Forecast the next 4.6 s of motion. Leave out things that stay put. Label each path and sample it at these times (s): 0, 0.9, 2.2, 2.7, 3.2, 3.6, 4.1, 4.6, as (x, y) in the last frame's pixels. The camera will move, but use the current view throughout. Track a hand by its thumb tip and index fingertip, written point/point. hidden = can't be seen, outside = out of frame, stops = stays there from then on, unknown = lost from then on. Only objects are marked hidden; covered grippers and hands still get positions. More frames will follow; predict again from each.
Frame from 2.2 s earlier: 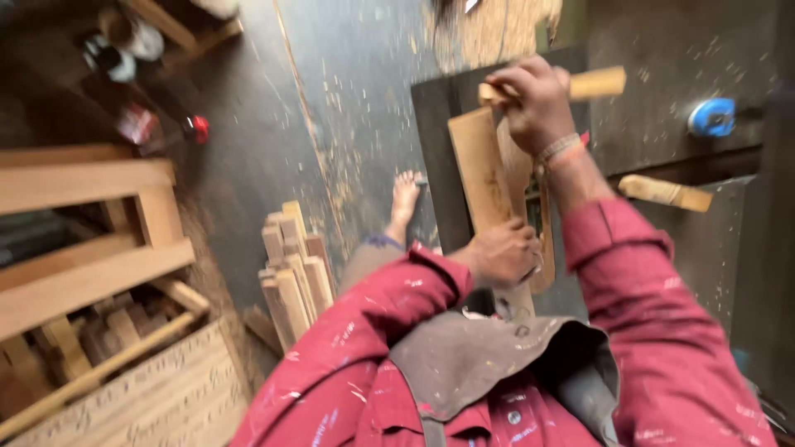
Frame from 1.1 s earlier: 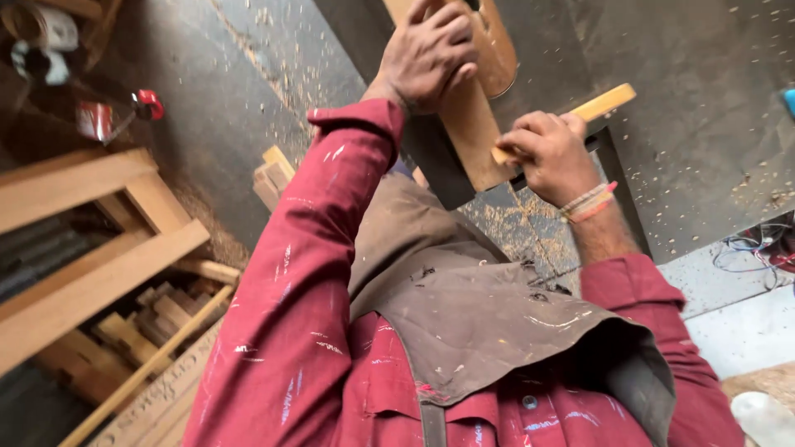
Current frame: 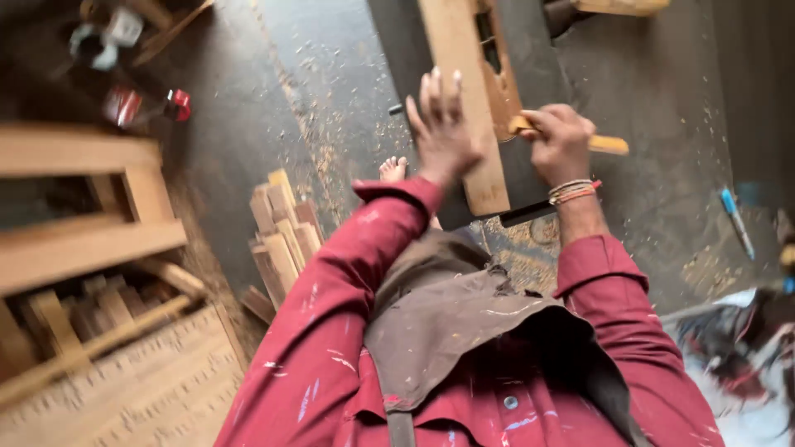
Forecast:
wooden marking gauge: (569, 135) hidden hidden (581, 179) (581, 179) (581, 179) (585, 197) (528, 195)
light wooden plank: (462, 84) (377, 306) (301, 338) (301, 338) hidden hidden hidden hidden
light wooden plank: hidden hidden hidden outside outside outside (488, 73) (465, 104)
left hand: (487, 125)/(465, 70) (405, 429)/(377, 394) (374, 392)/(376, 387) (305, 237)/(307, 231) outside outside (416, 220)/(415, 200) (459, 178)/(450, 139)
right hand: (524, 130)/(523, 113) (394, 315)/(394, 319) (405, 322)/(408, 319) (403, 258)/(402, 243) (448, 192)/(458, 182) (474, 195)/(484, 186) (560, 206)/(563, 189) (489, 212)/(486, 199)

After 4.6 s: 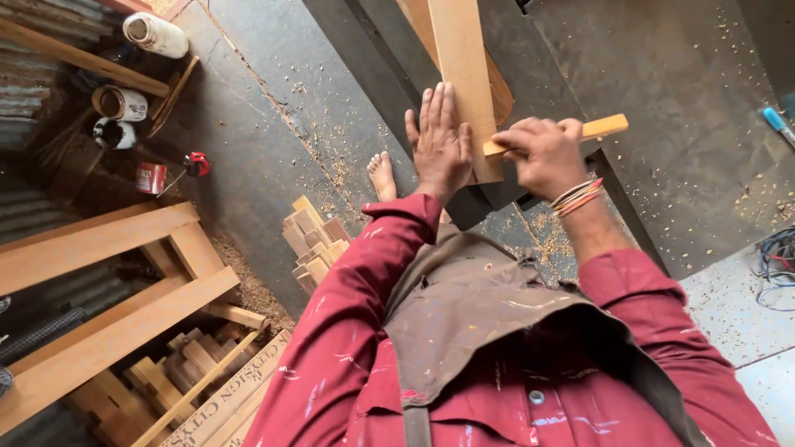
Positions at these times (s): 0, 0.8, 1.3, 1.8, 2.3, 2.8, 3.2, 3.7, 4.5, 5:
wooden marking gauge: (556, 135) (561, 163) (561, 153) (546, 101) (602, 129) outside outside (552, 71) (595, 171) (544, 145)
light wooden plank: (461, 62) (468, 86) (468, 81) (459, 53) (460, 48) (461, 65) (450, 64) (460, 57) (461, 8) (423, 41)
left hand: (469, 128)/(446, 87) (461, 125)/(445, 85) (460, 120)/(444, 83) (460, 115)/(441, 79) (488, 163)/(483, 163) (461, 44)/(454, 42) (452, 43)/(447, 43) (439, 85)/(476, 60) outside (418, 40)/(413, 43)
right hand: (510, 152)/(501, 138) (502, 169)/(498, 158) (502, 159)/(500, 145) (493, 92)/(496, 76) (553, 110)/(558, 89) outside outside outside (514, 144)/(552, 103) (525, 115)/(526, 114)

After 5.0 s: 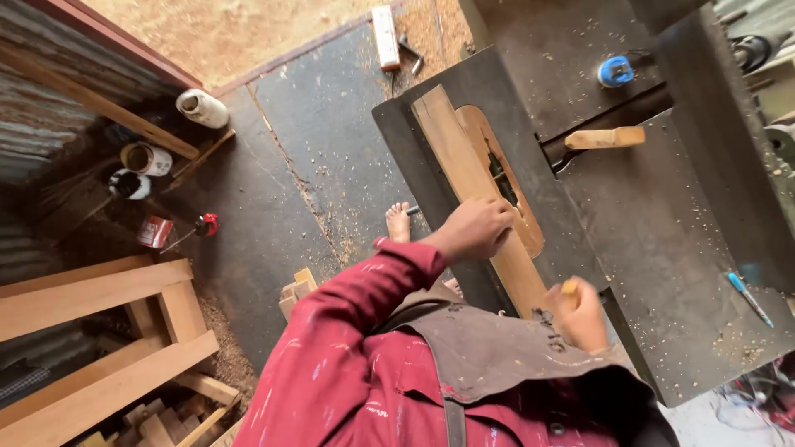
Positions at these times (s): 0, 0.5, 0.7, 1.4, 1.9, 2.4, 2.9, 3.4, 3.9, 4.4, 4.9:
wooden marking gauge: (579, 310) (535, 166) (551, 183) (605, 227) (581, 271) (574, 280) (569, 236) (629, 248) stops
light wooden plank: (482, 205) (476, 185) (473, 175) (486, 195) (497, 180) (509, 201) (507, 204) (517, 230) (445, 332) outside (377, 442)
left hand: (507, 233)/(500, 232) (516, 215)/(506, 209) (515, 211)/(505, 212) (495, 177)/(501, 171) (544, 219)/(542, 212) (546, 210)/(547, 207) (534, 216)/(552, 191) (465, 298)/(469, 281) (448, 409)/(439, 396) outside outside
right hand: (571, 290)/(570, 287) (478, 145)/(474, 129) (476, 145)/(471, 128) (571, 180)/(574, 161) (587, 271)/(588, 257) (562, 291)/(563, 279) (553, 238)/(555, 226) (523, 315)/(556, 274) (468, 432)/(477, 396) outside outside

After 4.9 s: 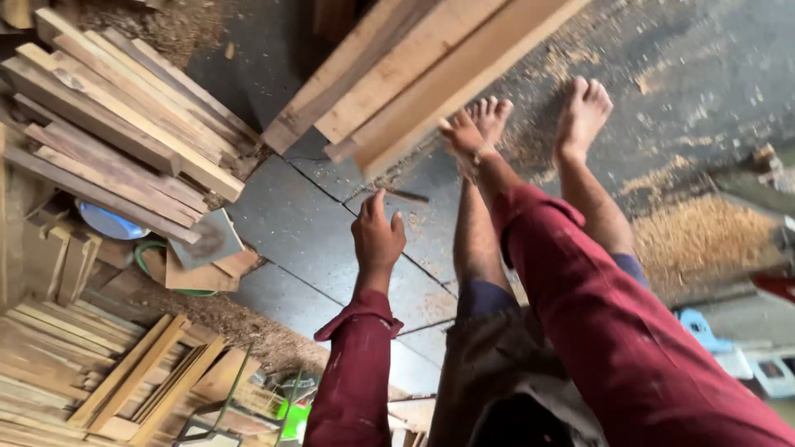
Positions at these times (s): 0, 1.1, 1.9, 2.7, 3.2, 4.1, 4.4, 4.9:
wooden marking gauge: outside outside outside outside (790, 260) (681, 265) (647, 296) (675, 323)
light wooden plank: (478, 68) outside hidden hidden hidden hidden hidden hidden
left hand: (396, 213)/(379, 190) outside unknown
right hand: (448, 136)/(464, 124) outside outside outside outside outside outside outside

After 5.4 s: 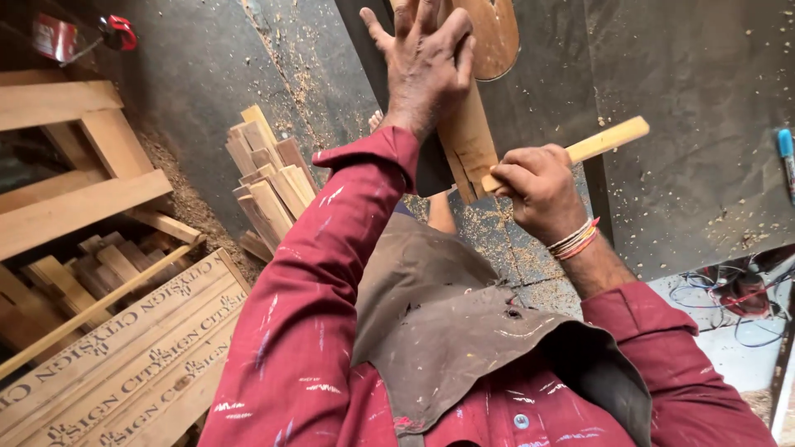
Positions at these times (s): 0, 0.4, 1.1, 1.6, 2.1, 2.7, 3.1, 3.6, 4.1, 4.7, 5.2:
wooden marking gauge: (566, 154) (519, 166) (558, 135) (575, 139) (601, 101) hidden hidden hidden hidden hidden (684, 385)
wooden plank with a cracked end: (445, 72) (448, 75) (452, 77) (452, 76) (449, 71) (437, 72) (436, 85) (397, 67) (381, 37) (396, 22) (391, 19)
left hand: (470, 40)/(461, 32) (474, 46)/(466, 43) (472, 38)/(466, 34) (474, 43)/(466, 40) (470, 43)/(466, 39) (466, 54)/(461, 49) (500, 161)/(499, 133) (431, 99)/(432, 77) (423, 83)/(426, 71) (437, 65)/(432, 39) (415, 126)/(462, 99)
right hand: (497, 182)/(494, 169) (488, 180)/(488, 166) (509, 177)/(509, 166) (507, 178)/(509, 160) (501, 144)/(500, 133) (583, 163)/(590, 144) (592, 145)/(608, 126) outside outside outside (566, 257)/(581, 252)

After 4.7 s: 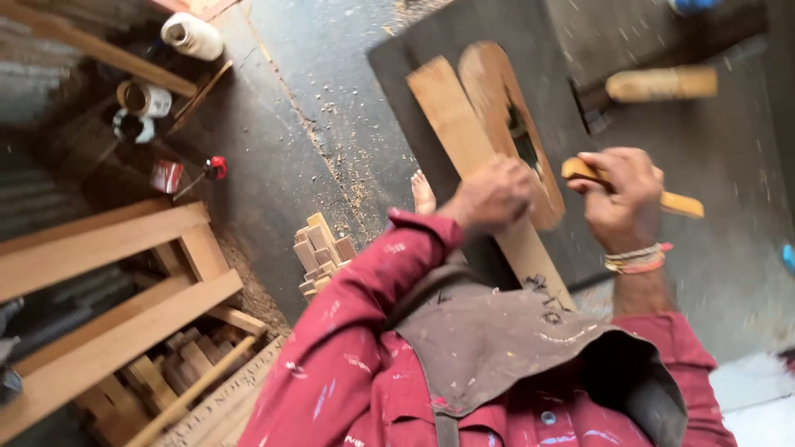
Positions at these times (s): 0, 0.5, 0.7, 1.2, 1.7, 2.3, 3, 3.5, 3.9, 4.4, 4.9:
wooden marking gauge: (631, 187) (679, 412) (643, 422) (635, 415) (627, 406) (656, 399) (608, 336) (629, 314) (631, 301) (611, 279) (551, 153)
wooden plank with a cracked end: (492, 189) (496, 194) (496, 201) (491, 204) (510, 224) (557, 213) (524, 207) (521, 235) (527, 236) (506, 221) (507, 230)
left hand: (527, 218)/(521, 199) (512, 262)/(551, 243) (509, 262)/(542, 239) (496, 252)/(526, 224) (503, 250)/(549, 233) (510, 177)/(569, 142) (553, 249)/(564, 235) (546, 246)/(539, 234) (544, 240)/(537, 233) (540, 255)/(535, 253) (541, 260)/(544, 243)
right hand: (576, 182)/(586, 164) (659, 370)/(674, 366) (626, 376)/(639, 372) (607, 369)/(618, 361) (608, 364)/(616, 355) (644, 374)/(646, 352) (581, 313)/(594, 315) (584, 315)/(586, 303) (577, 312)/(578, 305) (588, 267)/(586, 255) (509, 180)/(501, 169)

